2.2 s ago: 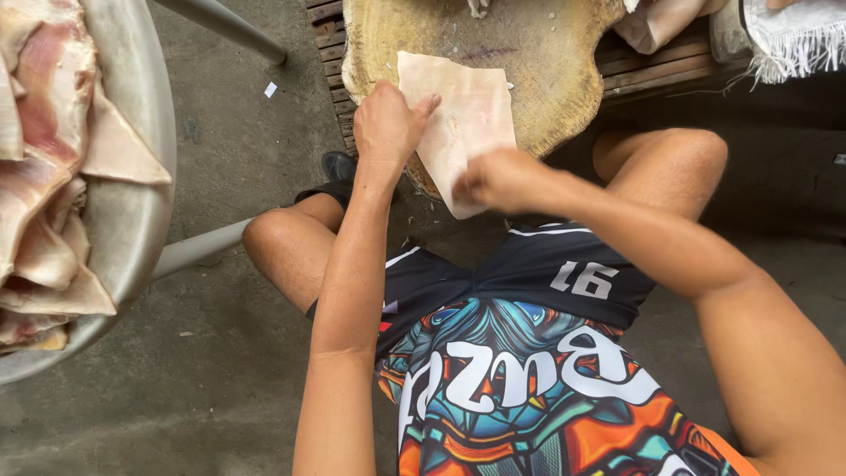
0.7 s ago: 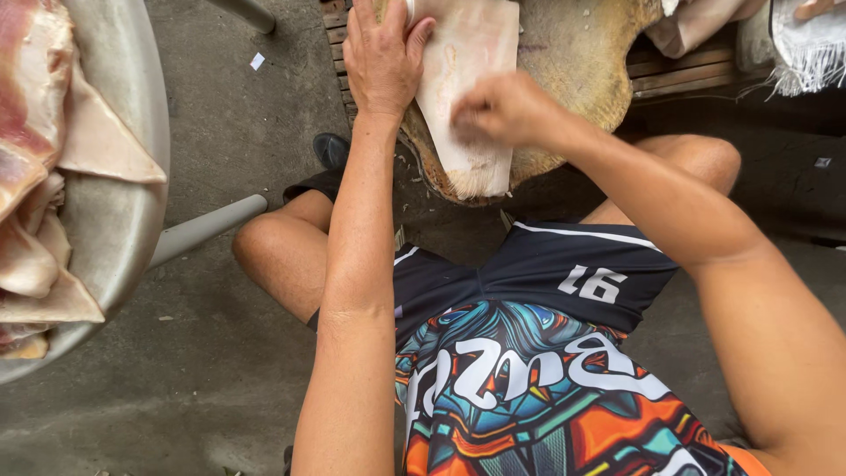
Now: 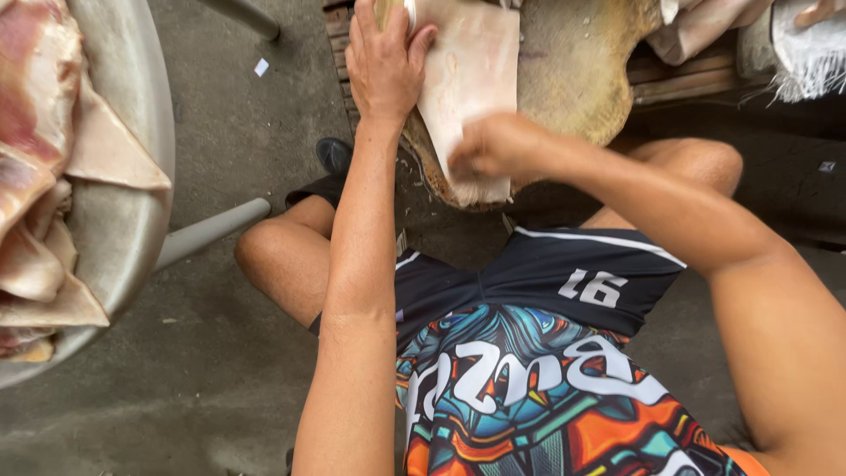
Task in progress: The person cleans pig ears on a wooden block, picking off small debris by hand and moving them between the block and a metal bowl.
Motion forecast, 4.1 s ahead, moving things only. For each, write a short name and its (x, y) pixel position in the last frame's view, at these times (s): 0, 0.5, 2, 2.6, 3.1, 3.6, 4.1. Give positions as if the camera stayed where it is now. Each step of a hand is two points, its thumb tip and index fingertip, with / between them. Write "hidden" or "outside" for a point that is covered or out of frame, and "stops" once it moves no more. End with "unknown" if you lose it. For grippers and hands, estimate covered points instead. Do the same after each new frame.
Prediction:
small metal razor blade: hidden (465, 127) hidden (481, 144) (480, 161) (480, 176) (480, 192)
right hand: (450, 151)/(443, 152) (468, 149)/(464, 145) (500, 180)/(492, 174) (486, 161)/(477, 159) (478, 161)/(467, 163) (466, 164)/(460, 161) (483, 192)/(476, 188)

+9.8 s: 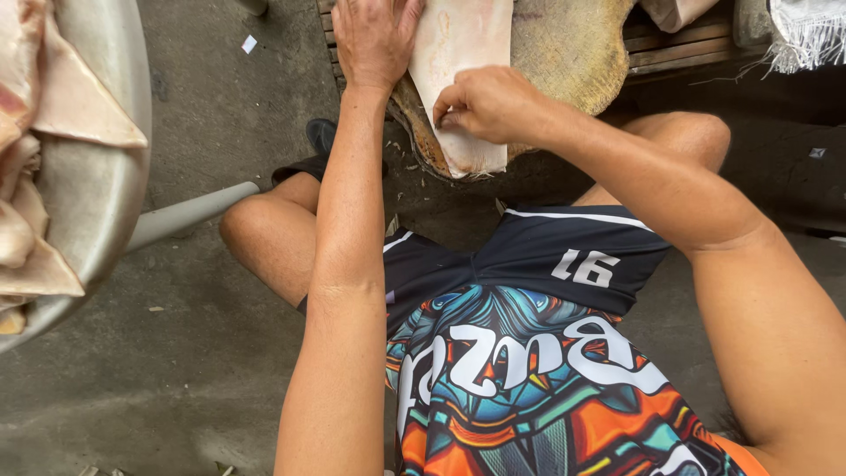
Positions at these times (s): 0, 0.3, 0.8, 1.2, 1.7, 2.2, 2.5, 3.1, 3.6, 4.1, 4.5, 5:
small metal razor blade: hidden hidden hidden hidden hidden hidden hidden (470, 219) (499, 218) (486, 208) (485, 235) (525, 158)
left hand: outside outside outside outside outside outside outside outside outside (497, 229)/(460, 172) (447, 222)/(423, 191) (415, 152)/(406, 135)
right hand: (455, 140)/(445, 140) (473, 151)/(467, 152) (478, 170)/(473, 168) (485, 173)/(479, 173) (496, 161)/(490, 156) (461, 136)/(452, 138) (470, 147)/(460, 147) (478, 211)/(467, 204) (507, 219)/(485, 185) (501, 210)/(492, 203) (497, 232)/(487, 219) (540, 151)/(522, 147)

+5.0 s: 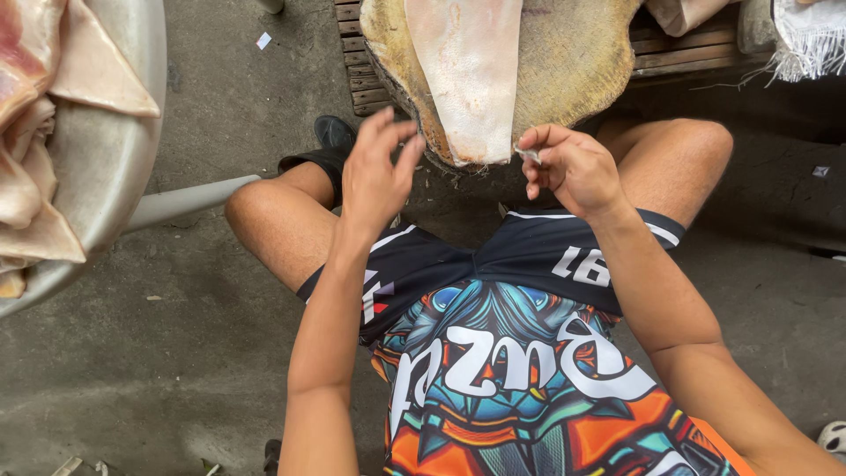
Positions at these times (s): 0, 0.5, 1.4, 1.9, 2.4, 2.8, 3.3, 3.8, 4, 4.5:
small metal razor blade: (529, 155) (473, 120) hidden hidden hidden hidden hidden (472, 112) (475, 116) (483, 126)
left hand: (419, 145)/(410, 128) (457, 47)/outside (467, 32)/outside (474, 28)/outside (474, 31)/outside (472, 35)/outside (474, 37)/outside (466, 33)/outside (425, 74)/(416, 62) (445, 131)/(454, 125)
right hand: (543, 149)/(526, 144) (477, 123)/(472, 119) (450, 122)/(446, 116) (467, 129)/(463, 125) (474, 143)/(467, 143) (472, 137)/(457, 141) (470, 150)/(464, 146) (476, 135)/(466, 131) (501, 139)/(490, 133) (489, 128)/(480, 123)

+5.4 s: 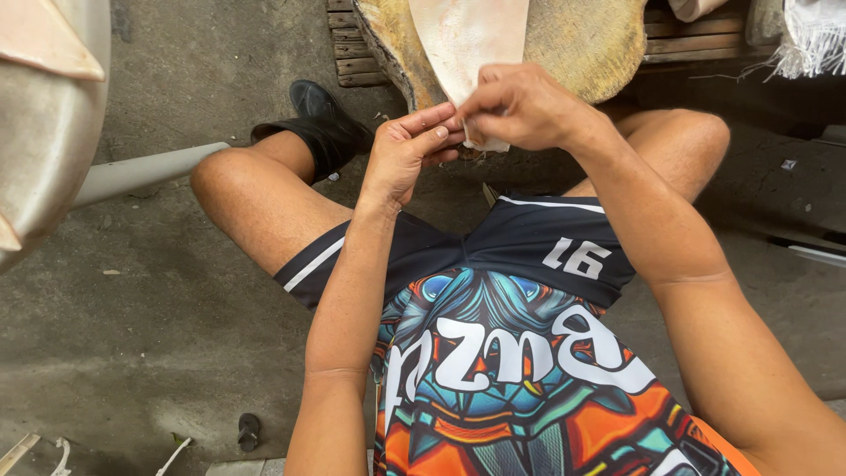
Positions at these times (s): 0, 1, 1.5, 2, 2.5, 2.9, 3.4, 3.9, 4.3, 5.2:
left hand: (445, 125)/(451, 105) (433, 121)/(436, 110) (452, 58)/(415, 57) (405, 18)/(394, 25) outside outside outside outside outside outside
right hand: (473, 125)/(461, 116) (501, 118)/(492, 110) (477, 118)/(461, 120) (470, 25)/(467, 21) (460, 45)/(453, 44) (475, 113)/(472, 109) (481, 88)/(476, 90) (471, 101)/(471, 89) (466, 110)/(457, 110) (486, 136)/(483, 128)

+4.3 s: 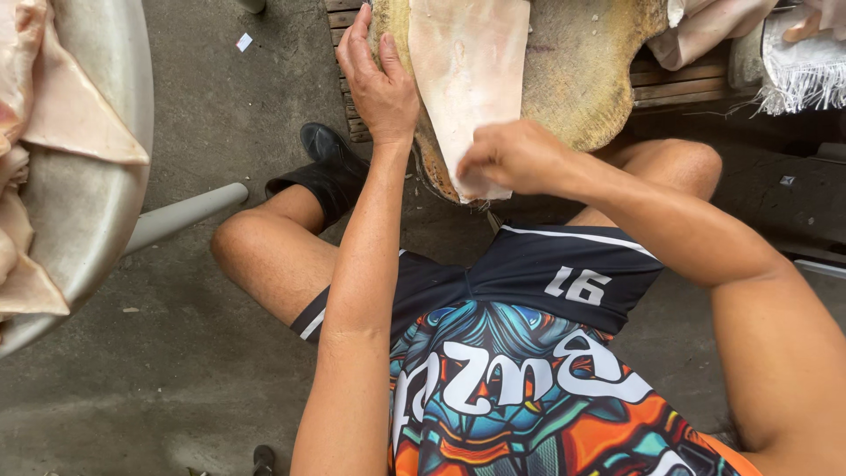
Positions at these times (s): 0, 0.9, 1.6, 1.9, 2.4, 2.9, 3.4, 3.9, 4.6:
pale flat piece of pig ear skin: (469, 82) (469, 82) (469, 82) (469, 82) (469, 82) (472, 95) (472, 98) stops
left hand: (385, 40)/(367, 10) (380, 31)/(363, 6) (460, 159)/(430, 151) (465, 151)/(436, 143) (463, 148)/(437, 144) (466, 164)/(455, 166) (468, 164)/(468, 168) (476, 134)/(465, 150) (470, 137)/(458, 150)
right hand: (470, 158)/(461, 159) (489, 183)/(486, 175) (475, 187)/(467, 189) (494, 192)/(482, 199) (489, 175)/(478, 184) (507, 169)/(501, 160) (510, 165)/(499, 161) (494, 172)/(481, 173) (501, 177)/(488, 181)

